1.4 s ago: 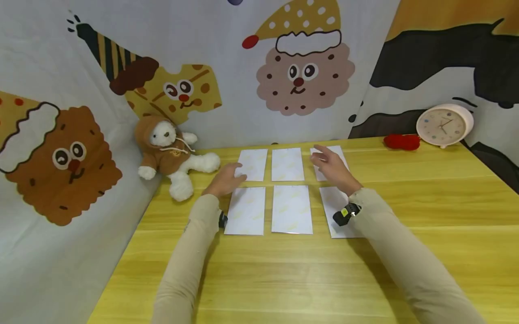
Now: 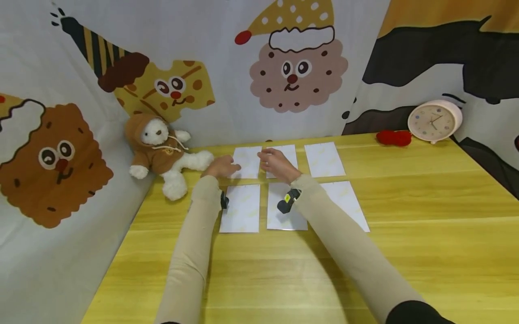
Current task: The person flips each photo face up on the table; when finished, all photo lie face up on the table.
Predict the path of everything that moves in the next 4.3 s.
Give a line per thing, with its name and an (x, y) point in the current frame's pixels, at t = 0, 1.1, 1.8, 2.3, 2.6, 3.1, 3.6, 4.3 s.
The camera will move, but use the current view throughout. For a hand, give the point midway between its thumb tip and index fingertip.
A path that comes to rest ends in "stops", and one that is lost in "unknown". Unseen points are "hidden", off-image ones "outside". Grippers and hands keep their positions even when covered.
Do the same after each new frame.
photo of a woman in a dark suit: (247, 162) (246, 160) (244, 153) (247, 150) (247, 149) (249, 149) (251, 150) (254, 150)
left hand: (237, 163) (250, 165) (253, 157) (254, 155) (254, 154) (251, 148) (248, 142) (244, 148)
right hand: (260, 152) (259, 152) (262, 147) (258, 149) (254, 150) (250, 150) (250, 144) (245, 149)

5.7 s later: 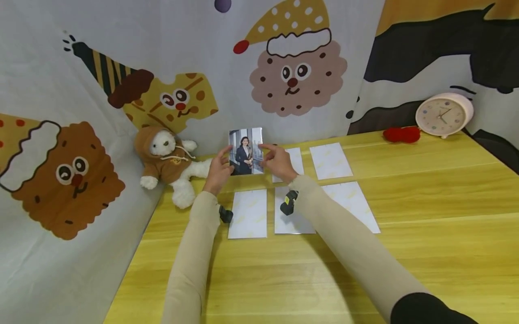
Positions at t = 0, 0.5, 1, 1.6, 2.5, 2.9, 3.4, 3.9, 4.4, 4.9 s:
photo of a woman in a dark suit: (246, 151) (247, 159) (247, 165) stops
left hand: (233, 156) (235, 167) (235, 172) (236, 176) (248, 161) (272, 161) (277, 165) (279, 167) (290, 165) (291, 153)
right hand: (261, 155) (263, 161) (260, 171) (262, 174) (277, 151) (299, 150) (306, 156) (306, 155) (306, 151) (295, 151)

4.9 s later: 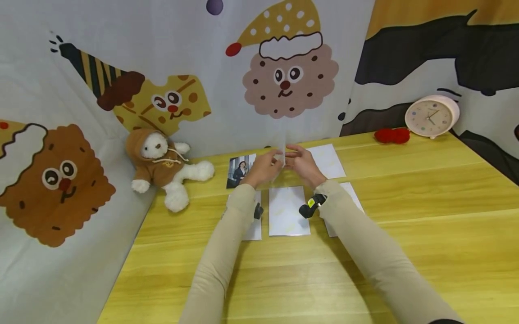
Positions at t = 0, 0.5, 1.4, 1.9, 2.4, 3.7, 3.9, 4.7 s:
left hand: (285, 155) (281, 149) (265, 155) (267, 159) (269, 166) (271, 173) (272, 163) (314, 160)
right hand: (288, 152) (282, 150) (282, 155) (292, 153) (292, 158) (295, 163) (303, 156) (340, 153)

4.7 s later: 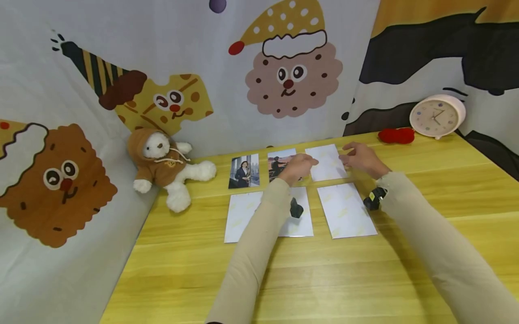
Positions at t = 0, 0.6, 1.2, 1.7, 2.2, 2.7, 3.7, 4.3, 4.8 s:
photo of a person in a sunset field: (326, 162) (326, 159) (324, 152) (324, 149) (323, 153) (322, 149) (328, 148) (330, 160) (329, 162)
left hand: (318, 160) (329, 161) (335, 155) (332, 151) (322, 146) (315, 150) (316, 156) (317, 167) (318, 172)
right hand: (344, 153) (350, 144) (344, 142) (334, 143) (323, 149) (319, 154) (335, 151) (335, 164) (336, 165)

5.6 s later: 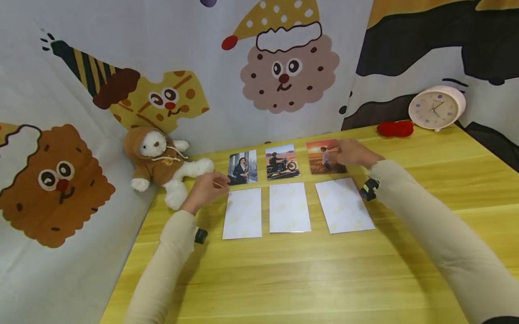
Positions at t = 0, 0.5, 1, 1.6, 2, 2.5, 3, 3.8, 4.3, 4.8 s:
dark photo of a person in a gym: (243, 213) (243, 213) (243, 213) (243, 211) (241, 211) (245, 205) (246, 203) (242, 205) (234, 194) (235, 198)
left hand: (231, 185) (223, 205) (226, 209) (231, 210) (238, 210) (247, 194) (242, 191) (234, 192) (218, 191) (218, 195)
right hand: (329, 152) (298, 172) (263, 198) (259, 195) (259, 194) (250, 189) (240, 191) (237, 196) (241, 195) (245, 195)

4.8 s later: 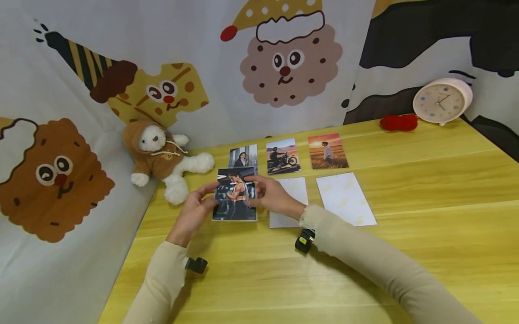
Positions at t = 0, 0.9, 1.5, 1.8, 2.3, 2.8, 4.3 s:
dark photo of a person in a gym: (235, 193) (239, 208) stops
left hand: (218, 191) (224, 211) (225, 213) (226, 212) (227, 210) (249, 199) (265, 195)
right hand: (245, 191) (249, 204) (253, 213) (253, 214) (249, 206) (266, 200) (286, 204)

